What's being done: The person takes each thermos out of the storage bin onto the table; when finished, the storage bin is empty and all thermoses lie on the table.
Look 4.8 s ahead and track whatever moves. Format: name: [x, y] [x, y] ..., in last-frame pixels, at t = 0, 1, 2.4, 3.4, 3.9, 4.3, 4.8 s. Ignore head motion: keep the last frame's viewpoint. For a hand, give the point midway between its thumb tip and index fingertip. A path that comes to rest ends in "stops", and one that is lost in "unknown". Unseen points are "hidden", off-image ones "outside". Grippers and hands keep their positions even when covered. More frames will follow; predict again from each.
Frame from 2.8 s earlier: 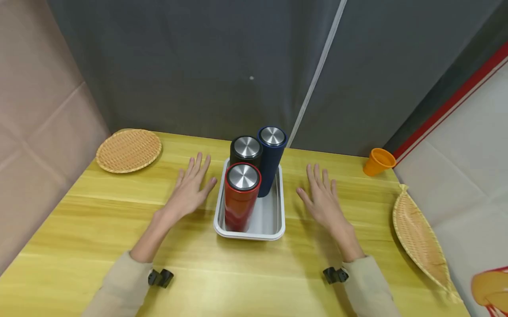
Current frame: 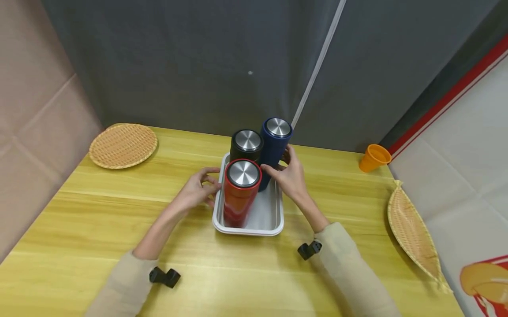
blue thermos: [273, 152] [284, 136] [311, 152] [303, 160] stops
right hand: [270, 153] [285, 136] [312, 152] [305, 161] [304, 161] [309, 165] [314, 176]

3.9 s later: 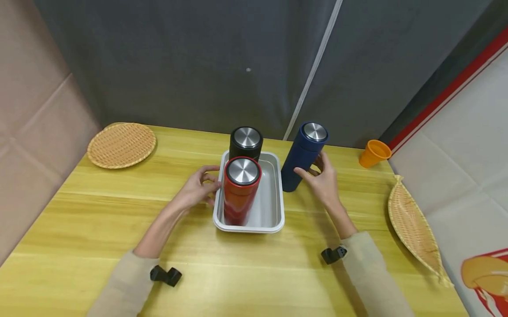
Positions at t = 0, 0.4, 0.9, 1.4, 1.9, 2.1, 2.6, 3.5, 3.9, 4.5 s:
red thermos: [240, 191] [240, 191] [240, 191] [240, 191] [240, 191] [241, 191] [240, 191] [254, 189] [265, 184] [287, 173]
right hand: [304, 158] [309, 162] [314, 173] [286, 188] [246, 196] [241, 196] [241, 196] [256, 192] [266, 187] [289, 174]

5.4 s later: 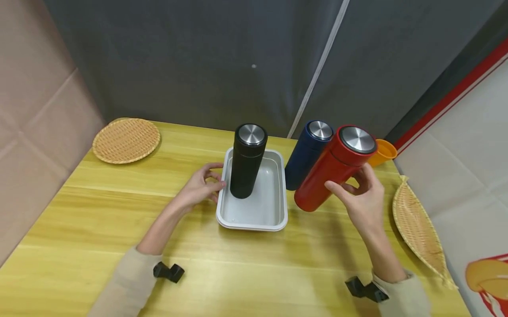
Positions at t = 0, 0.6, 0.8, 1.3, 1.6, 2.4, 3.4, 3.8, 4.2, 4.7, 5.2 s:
red thermos: [332, 169] [337, 168] [339, 164] [337, 160] stops
right hand: [338, 169] [343, 166] [344, 162] [342, 158] [340, 157] [337, 159] [342, 171] [338, 184] [310, 185] [279, 172] [253, 162]

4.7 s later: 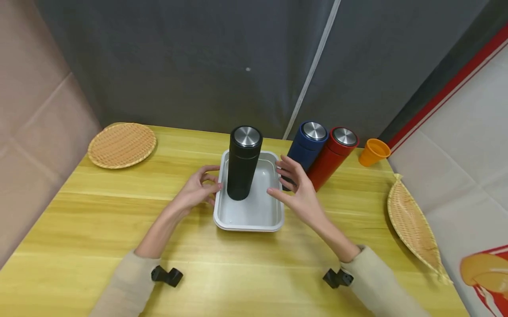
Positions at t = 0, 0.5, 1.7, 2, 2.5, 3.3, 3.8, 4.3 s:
black thermos: [243, 163] [243, 163] [243, 164] [246, 166] [250, 165] [262, 169] [286, 160] [305, 161]
right hand: [275, 173] [249, 163] [242, 164] [245, 165] [249, 167] [262, 169] [288, 163] [306, 163]

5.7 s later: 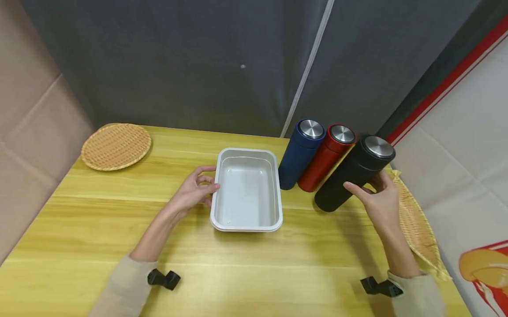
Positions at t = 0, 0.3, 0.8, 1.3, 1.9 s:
black thermos: [352, 173] [359, 171] [353, 160] stops
right hand: [355, 175] [363, 167] [355, 156] [355, 155] [355, 167]

